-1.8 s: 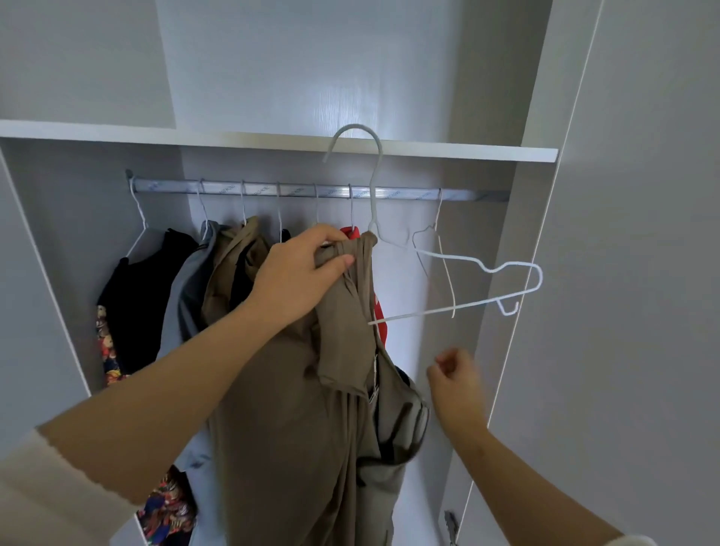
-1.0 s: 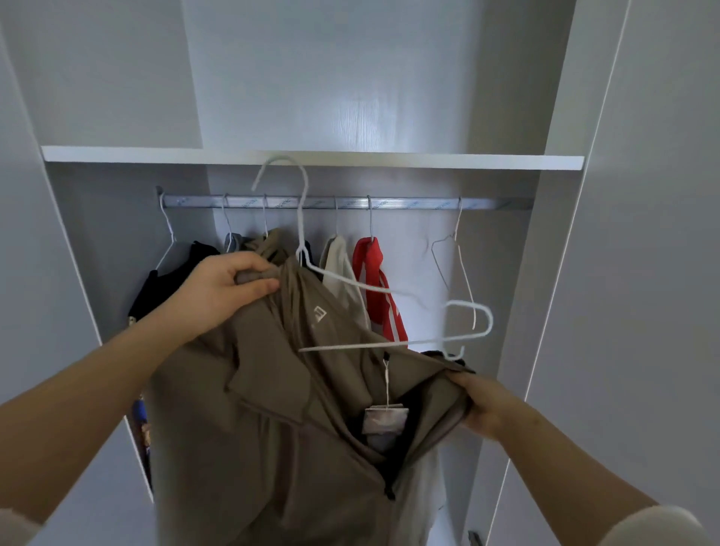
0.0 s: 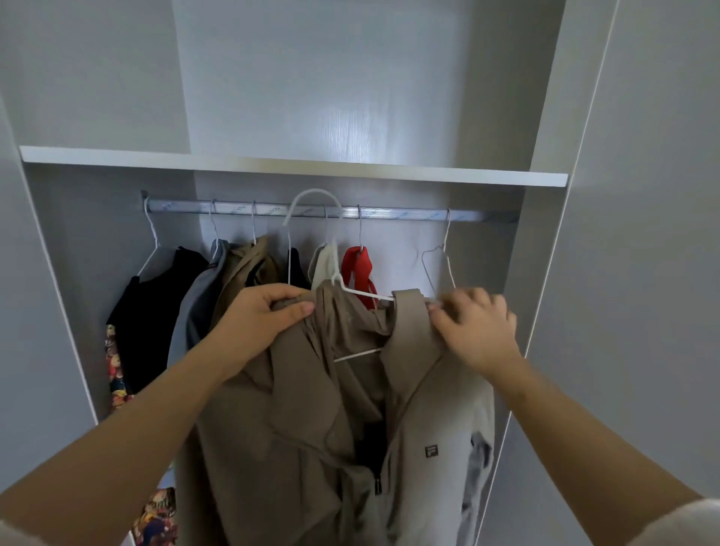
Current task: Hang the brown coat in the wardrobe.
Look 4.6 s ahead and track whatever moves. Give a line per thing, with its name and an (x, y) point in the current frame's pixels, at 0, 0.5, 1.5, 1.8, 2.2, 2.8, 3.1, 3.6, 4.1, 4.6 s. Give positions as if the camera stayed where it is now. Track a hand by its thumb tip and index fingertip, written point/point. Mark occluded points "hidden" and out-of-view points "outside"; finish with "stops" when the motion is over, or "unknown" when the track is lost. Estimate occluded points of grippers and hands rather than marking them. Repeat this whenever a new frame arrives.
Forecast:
brown coat: (343, 439) (336, 433) (370, 452) (377, 445) (378, 430) (375, 441) (403, 452) (488, 518) (506, 512) (438, 387)
white hanger: (341, 295) (344, 328) (377, 327) (402, 316) (403, 291) (395, 307) (448, 310) (580, 400) (557, 397) (433, 255)
left hand: (311, 304)/(319, 298) (299, 238)/(300, 220) (335, 297)/(338, 273) (322, 293)/(318, 293) (261, 318)/(263, 308) (349, 313)/(336, 333) (393, 313)/(385, 330) (436, 344)/(442, 353) (420, 352)/(427, 360) (382, 284)/(387, 290)
right hand: (436, 305)/(438, 300) (397, 351)/(427, 367) (430, 352)/(452, 376) (443, 344)/(450, 367) (445, 317)/(448, 345) (445, 321)/(458, 347) (436, 317)/(456, 345) (543, 416)/(558, 434) (525, 416)/(526, 422) (432, 292)/(430, 293)

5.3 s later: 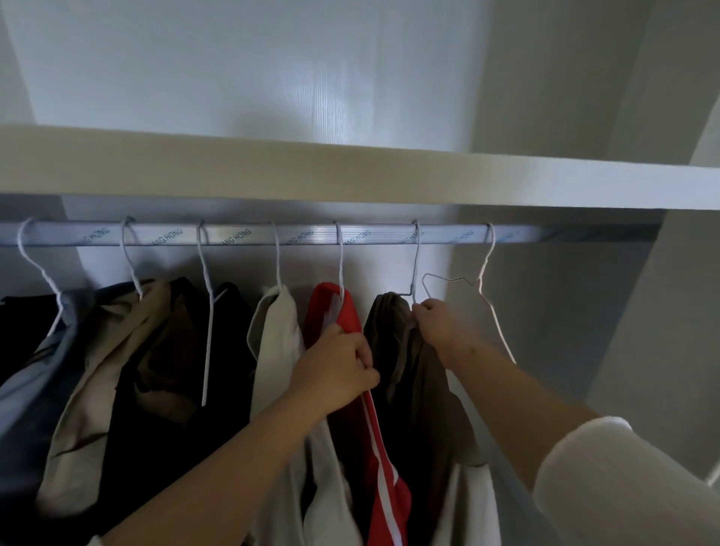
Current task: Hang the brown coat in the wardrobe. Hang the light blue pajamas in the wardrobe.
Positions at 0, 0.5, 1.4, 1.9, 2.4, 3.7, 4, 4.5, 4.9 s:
brown coat: (428, 428) (425, 430) outside stops
white hanger: (412, 293) (425, 299) outside hidden hidden hidden hidden hidden hidden
right hand: (413, 303)/(411, 318) (419, 343)/(421, 328) unknown

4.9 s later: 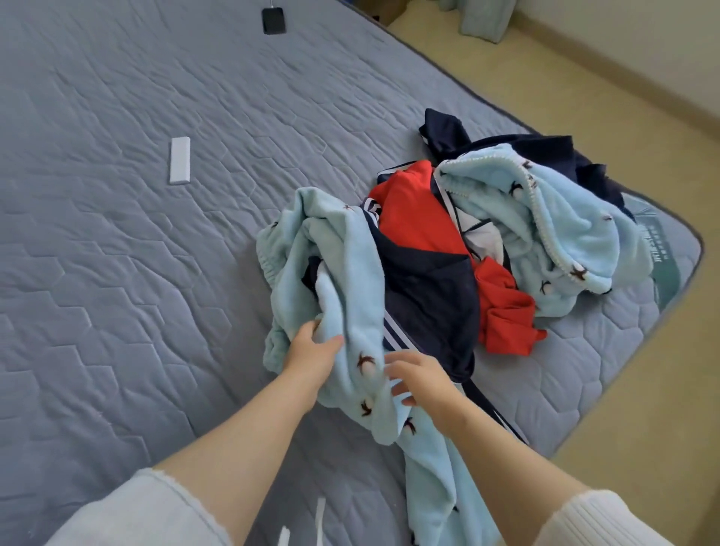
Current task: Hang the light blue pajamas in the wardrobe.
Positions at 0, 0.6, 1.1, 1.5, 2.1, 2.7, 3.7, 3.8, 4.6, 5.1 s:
light blue pajama top: (540, 225) (540, 225) (562, 208) (551, 216) (547, 150) hidden hidden hidden hidden hidden
light blue pajama pants: (343, 321) (340, 298) (340, 298) (340, 298) (340, 298) hidden hidden hidden hidden hidden
left hand: (338, 331)/(326, 318) (458, 297)/(473, 298) (511, 244)/(523, 239) (488, 251)/(500, 246) (486, 117)/(489, 115) unknown
right hand: (387, 371)/(375, 363) (529, 305)/(508, 308) (561, 243)/(580, 192) (556, 243)/(581, 213) (534, 100)/(548, 88) unknown

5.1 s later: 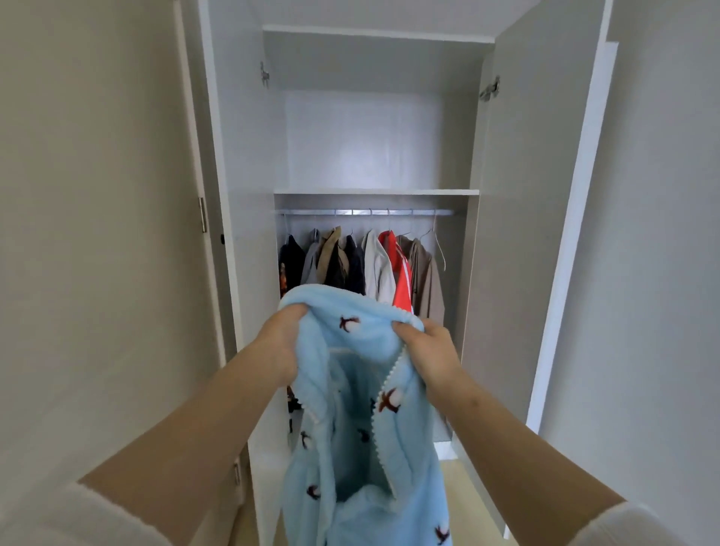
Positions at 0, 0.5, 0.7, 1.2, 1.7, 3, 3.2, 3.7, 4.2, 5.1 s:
pale pink hanger: (434, 239) (434, 239) (434, 239) (434, 239) (432, 237) (434, 292) (429, 299) (429, 298) (412, 304) (406, 257)
light blue pajama top: (360, 422) (362, 315) (370, 296) (396, 272) (403, 262) (391, 303) (381, 313) (357, 318) (374, 311) (384, 293)
left hand: (315, 301)/(328, 317) (344, 257)/(346, 262) (360, 248)/(362, 253) (384, 235)/(386, 240) (386, 232)/(393, 233) (376, 264)/(377, 268) (366, 269)/(370, 277) (355, 272)/(353, 276) (369, 270)/(372, 268) (391, 247)/(380, 243)
right hand: (396, 321)/(390, 322) (387, 270)/(386, 270) (394, 263)/(394, 264) (424, 242)/(422, 246) (434, 250)/(436, 251) (426, 288)/(430, 291) (427, 290)/(428, 301) (432, 288)/(430, 293) (415, 292)/(415, 296) (429, 261)/(433, 264)

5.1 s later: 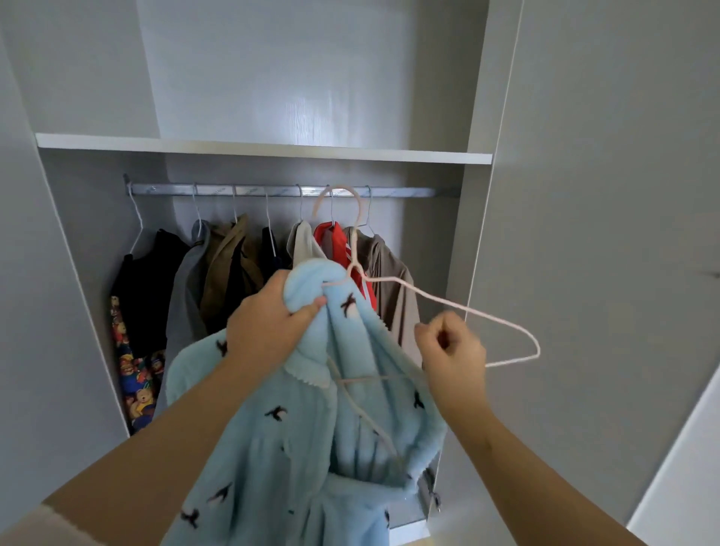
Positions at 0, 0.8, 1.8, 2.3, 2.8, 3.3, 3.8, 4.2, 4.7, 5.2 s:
pale pink hanger: (360, 298) (289, 279) (266, 312) (308, 313) (289, 275) (352, 301) (367, 294) (463, 311) (542, 318) (500, 273)
light blue pajama top: (304, 417) (275, 399) (292, 414) (294, 420) (320, 401) (329, 414) (372, 416) (429, 440) (525, 442) (487, 385)
left hand: (323, 290)/(297, 275) (250, 287)/(230, 261) (258, 307)/(252, 272) (299, 314)/(296, 283) (297, 295)/(291, 266) (283, 299)/(285, 281) (339, 325)/(328, 317) (399, 326)/(401, 317) (414, 338)/(424, 341) (400, 294)/(414, 300)
right hand: (417, 327)/(431, 344) (401, 338)/(381, 346) (411, 341)/(416, 335) (389, 296)/(393, 300) (369, 293)/(377, 327) (366, 331)/(379, 333) (402, 299)/(412, 336) (495, 320)/(491, 347) (563, 354)/(552, 361) (511, 303)/(501, 306)

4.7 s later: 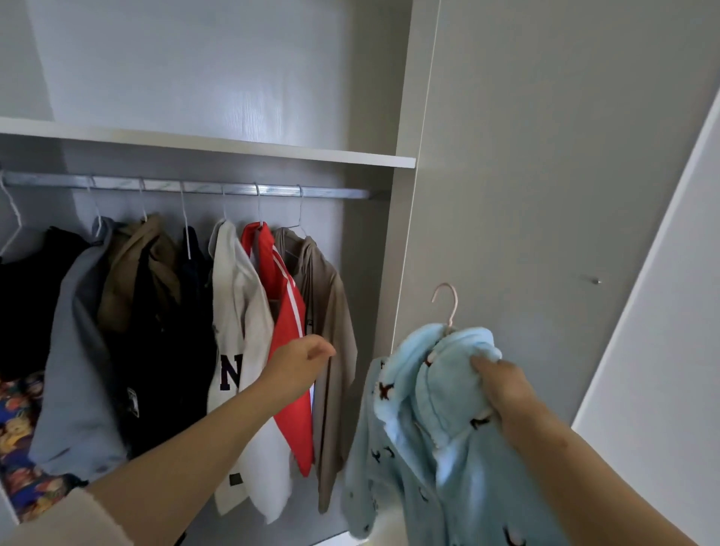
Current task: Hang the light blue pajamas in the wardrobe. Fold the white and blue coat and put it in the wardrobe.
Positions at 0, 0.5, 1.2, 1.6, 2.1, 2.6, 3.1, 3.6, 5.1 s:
brown coat: (326, 326) (326, 326) (314, 293) (308, 289) (317, 300) (319, 305) (308, 296) (308, 296) hidden
pale pink hanger: (449, 324) (417, 277) (368, 237) (352, 192) (333, 202) (331, 203) (331, 203) (331, 203) hidden
light blue pajama top: (444, 445) (413, 388) (386, 326) (371, 282) (356, 287) (354, 292) (336, 312) (336, 312) hidden
left hand: (327, 348)/(337, 351) (321, 300)/(335, 306) (336, 276)/(318, 286) (304, 246)/(302, 239) (306, 254)/(309, 236) (312, 251)/(314, 242) (333, 266)/(337, 263) (384, 419)/(390, 420) unknown
right hand: (472, 358)/(463, 365) (430, 307)/(422, 310) (381, 263)/(381, 270) (361, 219)/(361, 220) (338, 228)/(343, 229) (335, 233)/(341, 238) (352, 276)/(349, 274) (406, 435)/(402, 435) unknown

